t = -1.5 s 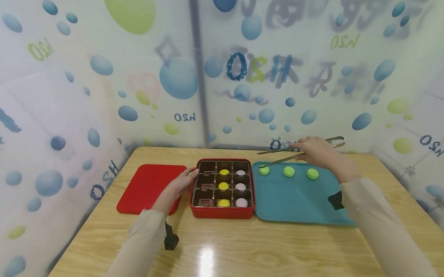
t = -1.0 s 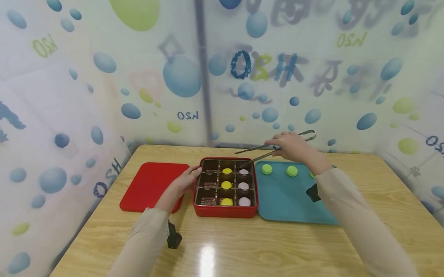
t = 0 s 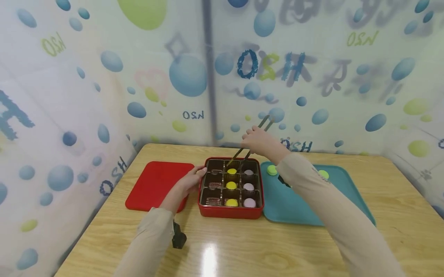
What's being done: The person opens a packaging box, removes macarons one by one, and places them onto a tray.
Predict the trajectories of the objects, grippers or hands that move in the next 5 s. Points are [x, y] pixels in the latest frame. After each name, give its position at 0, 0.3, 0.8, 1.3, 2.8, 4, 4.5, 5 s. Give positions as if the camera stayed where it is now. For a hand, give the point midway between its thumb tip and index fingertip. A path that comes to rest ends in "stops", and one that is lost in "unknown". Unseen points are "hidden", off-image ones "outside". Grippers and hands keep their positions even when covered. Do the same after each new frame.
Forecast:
metal tongs: [250, 145] [248, 142] [253, 142] [262, 139] [311, 158] [311, 155] [293, 151] [269, 154]
yellow macaron: [232, 172] [232, 172] [232, 170] [234, 164] [277, 181] stops
right hand: [245, 150] [242, 148] [244, 152] [252, 146] [300, 165] [300, 161] [281, 157] [259, 161]

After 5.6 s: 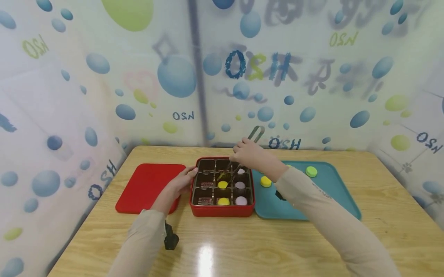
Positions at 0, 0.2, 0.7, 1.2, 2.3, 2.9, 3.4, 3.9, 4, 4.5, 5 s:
metal tongs: [241, 154] [239, 154] [243, 154] [255, 146] [311, 151] [326, 160] [326, 162] [323, 160] [320, 160] [307, 158] [280, 161]
yellow macaron: [223, 185] [223, 185] [223, 183] [226, 173] [277, 173] [293, 182] stops
right hand: [233, 162] [230, 163] [233, 161] [244, 154] [298, 160] [312, 169] [314, 170] [308, 168] [306, 167] [294, 164] [270, 167]

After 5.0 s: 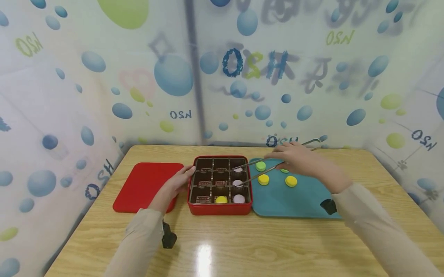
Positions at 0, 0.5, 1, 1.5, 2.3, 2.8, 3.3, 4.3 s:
metal tongs: [277, 159] [254, 167] [241, 165] [234, 166] [243, 161] [258, 152] [279, 149] [326, 157]
yellow macaron: [221, 200] [221, 200] [221, 200] [221, 200] [219, 193] [229, 181] [246, 176] [289, 176]
right hand: [267, 165] [246, 173] [234, 174] [225, 176] [232, 172] [248, 163] [267, 159] [313, 165]

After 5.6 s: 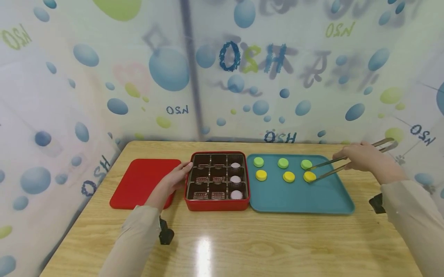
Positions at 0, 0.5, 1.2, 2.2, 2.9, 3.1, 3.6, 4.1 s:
metal tongs: [350, 158] [329, 152] [294, 142] [254, 134] [252, 137] [255, 133] [268, 129] [285, 135]
lilac macaron: [235, 165] [235, 165] [235, 165] [235, 165] [234, 164] [234, 161] [242, 157] [256, 162]
right hand: [335, 165] [316, 158] [281, 147] [245, 144] [243, 147] [246, 144] [257, 138] [273, 146]

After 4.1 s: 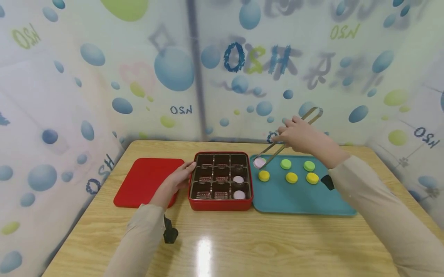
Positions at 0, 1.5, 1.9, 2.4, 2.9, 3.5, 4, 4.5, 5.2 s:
metal tongs: [289, 136] [294, 159] [290, 149] [273, 146] [258, 147] [257, 151] [268, 145] [287, 144] [320, 158]
lilac macaron: [259, 162] [269, 193] stops
lilac macaron: [238, 179] [238, 179] [238, 179] [238, 179] [238, 179] [237, 179] [239, 172] [255, 171] [291, 187]
right hand: [277, 146] [285, 170] [280, 158] [263, 153] [250, 158] [246, 159] [258, 155] [276, 154] [307, 169]

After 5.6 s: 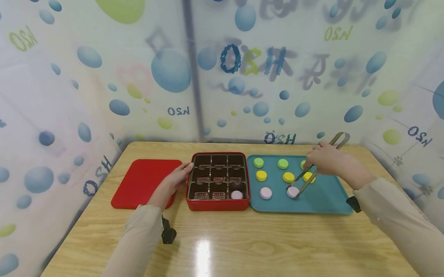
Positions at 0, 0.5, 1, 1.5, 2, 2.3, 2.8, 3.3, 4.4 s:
metal tongs: [318, 162] [320, 162] [303, 159] [283, 157] [266, 159] [256, 160] [253, 162] [265, 155] [332, 155]
lilac macaron: [237, 195] [237, 195] [237, 195] [237, 195] [237, 195] [237, 195] [236, 195] [238, 187] [297, 182]
right hand: [307, 174] [308, 173] [293, 169] [272, 166] [256, 171] [245, 169] [242, 173] [255, 167] [318, 166]

